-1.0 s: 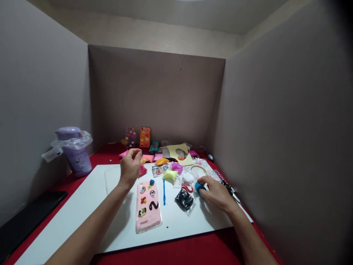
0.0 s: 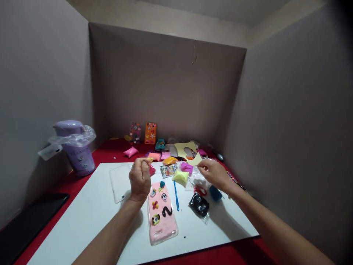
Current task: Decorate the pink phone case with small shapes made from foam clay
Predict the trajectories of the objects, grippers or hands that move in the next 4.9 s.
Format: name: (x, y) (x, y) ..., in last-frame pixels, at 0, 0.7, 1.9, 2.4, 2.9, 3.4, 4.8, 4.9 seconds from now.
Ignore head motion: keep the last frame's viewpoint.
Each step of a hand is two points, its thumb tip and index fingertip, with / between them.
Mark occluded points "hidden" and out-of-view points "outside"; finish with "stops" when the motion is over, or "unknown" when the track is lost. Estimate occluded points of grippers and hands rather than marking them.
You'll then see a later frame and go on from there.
magenta foam clay packet: (187, 169) (187, 161) (193, 189) (192, 192) (192, 191) (192, 193) (189, 193) (189, 193)
right hand: (200, 167)/(198, 169) (187, 162)/(187, 160) (197, 191)/(193, 181) (196, 196)/(192, 186) (195, 196)/(192, 187) (194, 197)/(189, 188) stops

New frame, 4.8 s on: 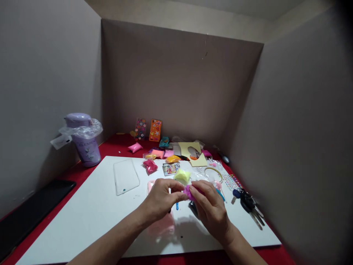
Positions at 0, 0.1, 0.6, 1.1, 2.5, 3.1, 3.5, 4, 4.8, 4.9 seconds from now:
small piece of magenta clay: hidden hidden hidden hidden hidden (176, 181) (168, 187) hidden hidden hidden
left hand: (190, 194)/(191, 194) (190, 195)/(190, 196) (186, 193)/(183, 202) (187, 194)/(195, 194) (184, 182)/(185, 187) (176, 180)/(179, 176) (185, 186)/(181, 181) (188, 190)/(187, 196) (188, 190)/(186, 198) (189, 194)/(187, 202)
right hand: (196, 195)/(187, 188) (196, 195)/(187, 188) (195, 194)/(187, 187) (195, 196)/(189, 187) (193, 193)/(188, 186) (190, 193)/(188, 185) (193, 196)/(188, 184) (193, 198)/(186, 183) (190, 197)/(184, 183) (189, 197)/(183, 185)

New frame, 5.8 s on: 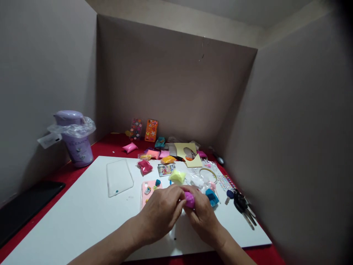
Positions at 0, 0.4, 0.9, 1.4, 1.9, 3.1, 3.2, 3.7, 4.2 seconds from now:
magenta foam clay packet: (189, 199) (184, 200) (183, 207) (196, 171) (188, 170) (190, 172) stops
left hand: (183, 200)/(183, 204) (179, 195)/(178, 200) (178, 196)/(177, 202) (165, 172)/(165, 172) (160, 161)/(156, 168) (167, 184)/(164, 188) (165, 180)/(166, 184) (164, 182)/(163, 184) (166, 180)/(160, 193)
right hand: (184, 201)/(179, 188) (186, 200)/(181, 189) (186, 198)/(184, 197) (193, 176)/(193, 179) (183, 165)/(187, 161) (170, 196)/(167, 194) stops

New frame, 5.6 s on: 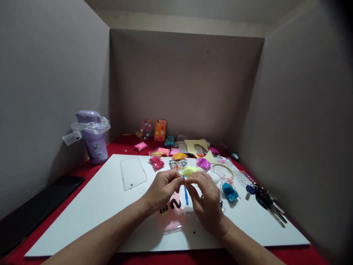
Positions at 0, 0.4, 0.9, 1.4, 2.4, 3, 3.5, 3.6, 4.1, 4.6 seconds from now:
left hand: (185, 178)/(181, 187) (182, 178)/(183, 180) (187, 181)/(187, 182) (186, 179)/(184, 182) (186, 174)/(183, 181) (188, 177)/(182, 183) (187, 175)/(182, 185) (186, 175)/(182, 185) (187, 177)/(182, 182) (186, 175)/(182, 180)

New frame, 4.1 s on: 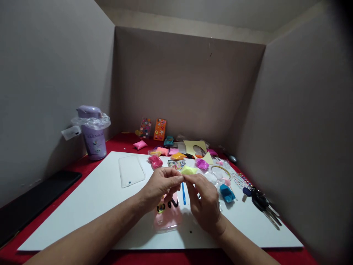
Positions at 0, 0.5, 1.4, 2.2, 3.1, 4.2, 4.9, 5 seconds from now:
left hand: (186, 176)/(181, 181) (185, 174)/(181, 179) (185, 173)/(179, 181) (185, 174)/(180, 183) (184, 172)/(177, 185) (171, 158)/(168, 170) (166, 155)/(164, 168) (166, 155)/(164, 167)
right hand: (189, 184)/(182, 178) (189, 182)/(185, 178) (188, 183)/(186, 181) (190, 182)/(185, 181) (185, 184)/(183, 185) (167, 203)/(164, 207) (163, 196)/(162, 201) (161, 197)/(161, 203)

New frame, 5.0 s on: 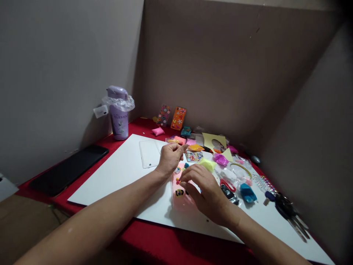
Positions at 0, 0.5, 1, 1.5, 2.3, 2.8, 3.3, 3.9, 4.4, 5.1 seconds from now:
left hand: (190, 143)/(185, 155) (191, 144)/(186, 156) (191, 144)/(187, 156) (191, 144)/(187, 155) (205, 161)/(203, 164) (208, 163)/(198, 169) (209, 162)/(199, 171) (205, 157)/(197, 166) (198, 151)/(191, 161) (195, 149)/(188, 158)
right hand: (184, 182)/(183, 187) (183, 186)/(180, 190) (181, 186)/(176, 190) (195, 188)/(192, 190) (207, 173)/(204, 172) (204, 172)/(204, 169) (206, 172)/(204, 171) (211, 171)/(205, 172) (204, 177)/(199, 178) (194, 184)/(193, 185)

